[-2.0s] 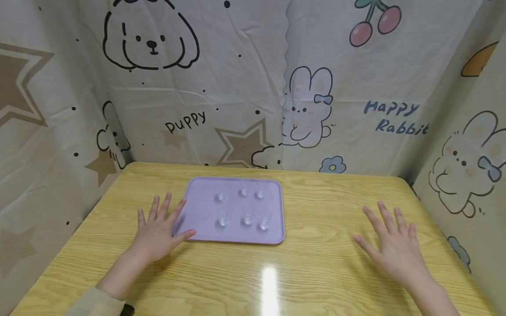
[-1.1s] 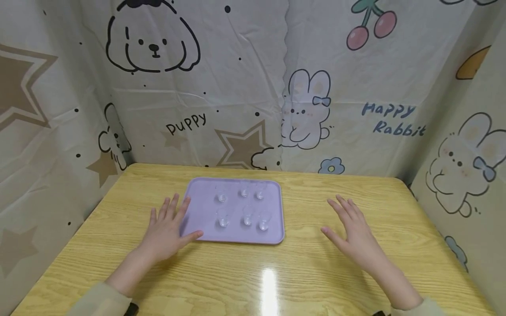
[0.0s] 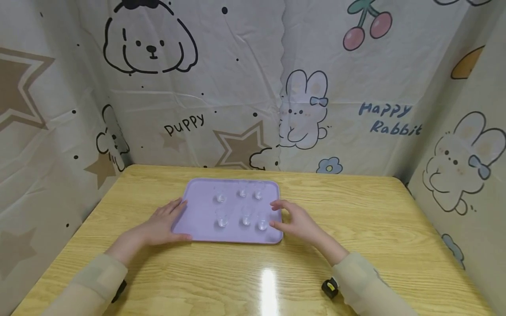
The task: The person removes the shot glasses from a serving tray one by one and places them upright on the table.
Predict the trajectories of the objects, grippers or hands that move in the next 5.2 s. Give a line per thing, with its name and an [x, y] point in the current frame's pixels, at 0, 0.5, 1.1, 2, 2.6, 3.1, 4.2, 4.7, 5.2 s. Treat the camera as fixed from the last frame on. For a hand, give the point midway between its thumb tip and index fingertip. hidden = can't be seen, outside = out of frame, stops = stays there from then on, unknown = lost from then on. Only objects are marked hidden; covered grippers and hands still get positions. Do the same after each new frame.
clear shot glass: [263, 222] [263, 222] [261, 221] [282, 210] [298, 194] stops
right hand: [269, 212] [265, 217] [261, 217] [281, 205] [299, 189] [301, 188] [302, 180] [291, 185] [266, 199]

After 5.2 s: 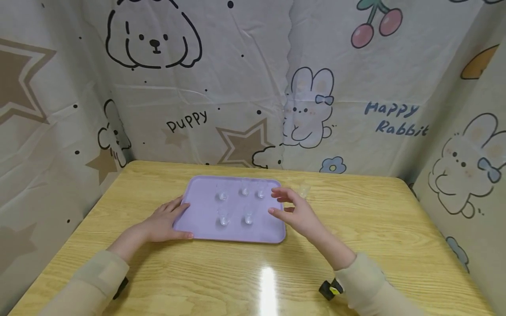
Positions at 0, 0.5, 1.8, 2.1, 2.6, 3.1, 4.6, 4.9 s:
clear shot glass: [248, 216] [248, 216] [267, 208] [282, 203] [310, 188] [324, 183] [323, 193] [323, 193]
right hand: [270, 198] [252, 207] [264, 202] [279, 197] [307, 182] [321, 177] [327, 183] [329, 179]

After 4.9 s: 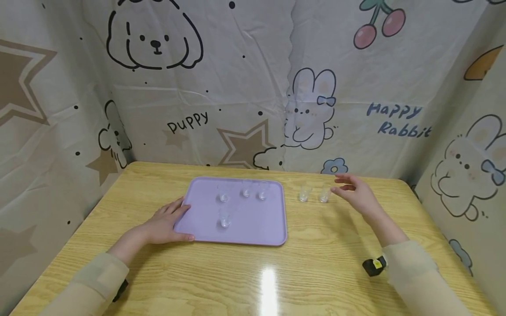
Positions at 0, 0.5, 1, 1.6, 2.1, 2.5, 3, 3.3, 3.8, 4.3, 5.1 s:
clear shot glass: [225, 219] [225, 219] [225, 219] [225, 219] [225, 219] [225, 219] [224, 218] [225, 218] [229, 220] [249, 213] [300, 199]
right hand: [330, 180] [319, 177] [292, 182] [251, 200] [231, 209] [225, 210] [226, 214] [225, 215] [229, 215] [248, 209] [297, 194]

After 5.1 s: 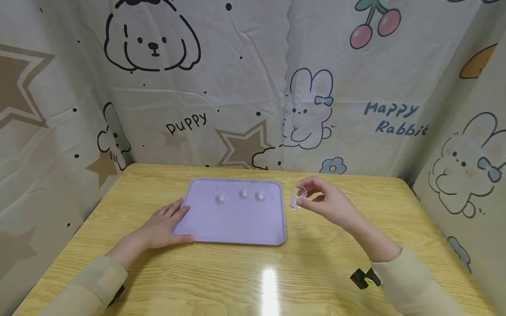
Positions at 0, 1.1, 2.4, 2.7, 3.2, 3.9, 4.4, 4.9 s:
clear shot glass: [298, 198] [347, 190] [344, 197] stops
right hand: [295, 194] [346, 182] [345, 186] [346, 179] [335, 164] [286, 159] [265, 176] [261, 186]

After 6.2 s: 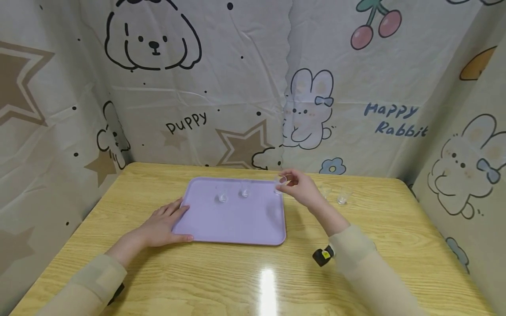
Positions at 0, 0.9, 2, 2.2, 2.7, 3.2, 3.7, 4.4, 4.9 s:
clear shot glass: [281, 185] [304, 203] [303, 211] stops
right hand: [277, 181] [301, 197] [303, 203] [305, 200] [298, 188] [279, 179] [260, 176] [246, 182] [244, 184]

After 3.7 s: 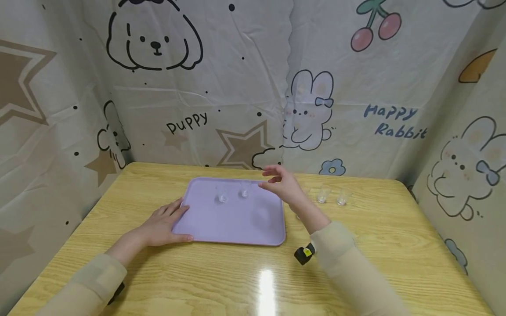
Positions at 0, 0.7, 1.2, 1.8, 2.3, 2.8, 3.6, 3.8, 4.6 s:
clear shot glass: [244, 190] [244, 190] [245, 190] [252, 188] [259, 179] [275, 173] [316, 190] [324, 197] [326, 215]
right hand: [260, 176] [246, 182] [244, 185] [249, 183] [257, 173] [273, 168] [313, 186] [319, 192] [323, 209]

